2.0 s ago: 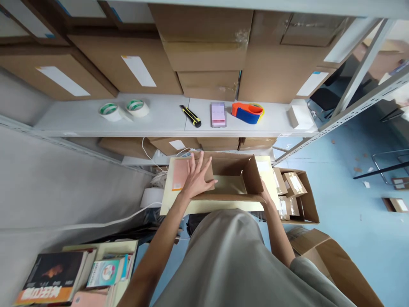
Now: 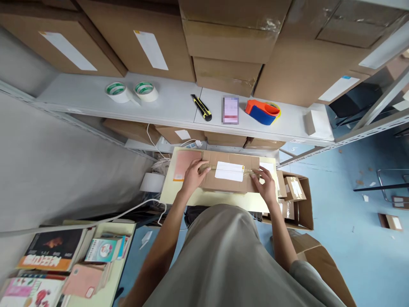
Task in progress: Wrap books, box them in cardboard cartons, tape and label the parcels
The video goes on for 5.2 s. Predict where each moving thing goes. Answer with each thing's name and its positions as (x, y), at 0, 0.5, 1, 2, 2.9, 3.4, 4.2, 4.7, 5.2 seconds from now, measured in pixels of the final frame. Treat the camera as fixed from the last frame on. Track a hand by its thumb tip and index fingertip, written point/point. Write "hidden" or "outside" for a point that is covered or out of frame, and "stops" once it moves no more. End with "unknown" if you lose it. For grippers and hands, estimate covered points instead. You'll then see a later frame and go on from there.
orange and blue tape dispenser: (263, 112) (263, 112) (261, 109) (226, 157) (210, 172) (204, 161) (196, 163) (202, 170) (230, 170)
left hand: (209, 167)/(209, 163) (217, 150)/(217, 147) (256, 134)/(261, 131) (214, 168)/(219, 161) (199, 163)/(201, 167) (195, 161)/(195, 166) (210, 167)/(204, 163) (213, 175)/(213, 164) (211, 179)/(210, 170)
right hand: (253, 175)/(252, 172) (260, 154)/(262, 146) (262, 119)/(266, 111) (219, 166)/(234, 162) (206, 176)/(226, 175) (197, 164)/(220, 166) (187, 165)/(213, 168) (192, 174)/(220, 172) (221, 174)/(243, 173)

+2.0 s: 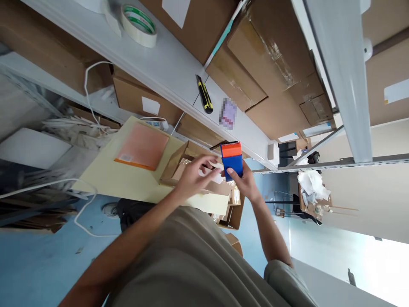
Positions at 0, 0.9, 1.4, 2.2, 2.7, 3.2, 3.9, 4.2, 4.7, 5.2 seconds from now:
brown cardboard carton: (189, 167) (189, 167) (189, 167) (206, 176) (205, 179) (206, 177) (207, 183) (207, 183) (196, 177) (195, 175)
orange and blue tape dispenser: (232, 160) (213, 170) (216, 158) (204, 157) (209, 166) (219, 172) (216, 180) (220, 182) (250, 194) (247, 193)
left hand: (219, 167)/(218, 161) (192, 156)/(188, 160) (175, 150)/(170, 155) (183, 161)/(175, 154) (192, 171)/(194, 160) (186, 176)/(188, 165) (185, 171)/(177, 176) (185, 169)/(181, 172) (169, 163)/(163, 165) (168, 163)/(164, 164)
right hand: (227, 167)/(230, 167) (211, 173)/(223, 177) (210, 159)/(224, 167) (195, 156)/(214, 166) (198, 167)/(220, 173) (209, 174)/(226, 177) (208, 180)/(217, 183) (211, 184)/(219, 188) (246, 195)/(249, 199) (242, 194)/(247, 197)

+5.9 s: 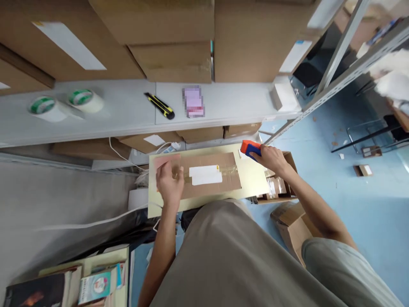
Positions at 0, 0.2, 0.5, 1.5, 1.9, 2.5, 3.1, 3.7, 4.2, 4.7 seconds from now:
brown cardboard carton: (208, 175) (208, 175) (208, 175) (205, 174) (210, 163) (212, 171) (212, 160) stops
pink book with orange edge: (164, 163) (164, 163) (164, 163) (164, 163) (164, 163) (164, 163) (164, 163) (171, 171) (169, 170) (144, 152)
orange and blue tape dispenser: (252, 150) (244, 112) (231, 96) (235, 100) stops
left hand: (180, 167)/(174, 161) (219, 136)/(218, 123) (238, 123)/(239, 107) (175, 175)/(180, 179) (188, 192)/(188, 192) (181, 169)/(187, 170) (170, 178)/(176, 178) (154, 177)/(154, 179) (155, 174)/(156, 176) (124, 159)/(130, 156)
right hand: (251, 153)/(260, 152) (246, 121)/(253, 116) (234, 105)/(236, 97) (234, 167)/(233, 169) (240, 182)/(237, 178) (239, 161)/(235, 162) (249, 166)/(240, 167) (186, 208)/(184, 211) (183, 207)/(181, 210) (171, 172)/(173, 167)

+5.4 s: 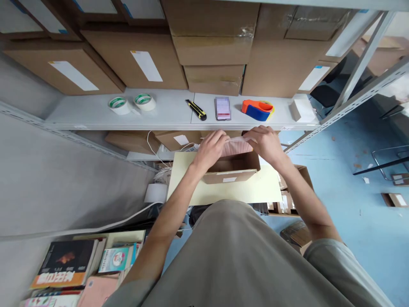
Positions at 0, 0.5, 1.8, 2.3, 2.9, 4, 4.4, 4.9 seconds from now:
pink book with orange edge: (235, 147) (232, 165) (229, 165) hidden hidden hidden hidden hidden
left hand: (226, 140)/(229, 142) (224, 161)/(226, 165) (217, 183)/(213, 184) (216, 162)/(204, 139) (214, 162)/(210, 140) (206, 159)/(206, 161) (219, 143)/(219, 143) (246, 115)/(248, 116)
right hand: (248, 139)/(241, 138) (241, 159)/(238, 162) (247, 177)/(245, 170) (250, 160)/(252, 153) (259, 162)/(258, 163) (251, 158)/(249, 161) (260, 139)/(257, 141) (254, 116)/(256, 110)

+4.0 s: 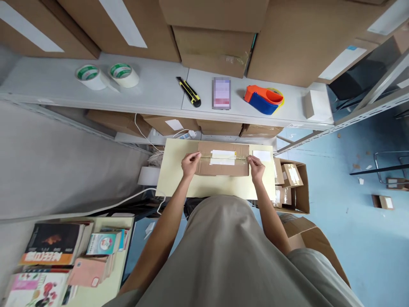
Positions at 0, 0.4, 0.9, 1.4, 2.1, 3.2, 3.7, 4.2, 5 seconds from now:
orange and blue tape dispenser: (264, 99) (264, 99) (259, 98) (239, 138) (221, 168) (175, 148) (180, 149) (188, 152) (228, 160)
left hand: (199, 152)/(199, 153) (214, 138)/(214, 136) (249, 109)/(252, 109) (227, 153)/(225, 150) (205, 157)/(208, 158) (193, 153)/(192, 157) (203, 158)/(202, 158) (213, 162)/(207, 150) (203, 162)/(201, 162)
right hand: (249, 156)/(247, 158) (262, 138)/(258, 139) (258, 109)/(263, 101) (231, 149)/(233, 143) (220, 178)/(226, 170) (165, 153)/(192, 150) (172, 154)/(195, 152) (183, 161)/(198, 155) (220, 167)/(232, 164)

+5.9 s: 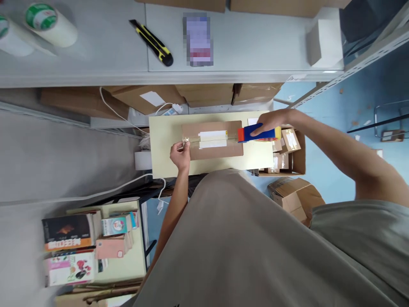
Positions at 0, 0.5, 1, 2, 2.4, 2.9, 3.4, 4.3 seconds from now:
brown cardboard carton: (213, 140) (214, 140) (214, 140) (202, 142) (201, 156) stops
orange and blue tape dispenser: (258, 133) (266, 136) (257, 141) (241, 150) (240, 171) (248, 200) (248, 199) (247, 158)
left hand: (187, 142)/(184, 142) (188, 142)/(184, 143) (188, 142)/(187, 142) (180, 155)/(176, 151) (211, 176)/(204, 166) (239, 212)/(234, 198) (236, 205)/(235, 202) (215, 162)/(213, 163)
right hand: (246, 139)/(257, 136) (257, 142)/(270, 140) unknown

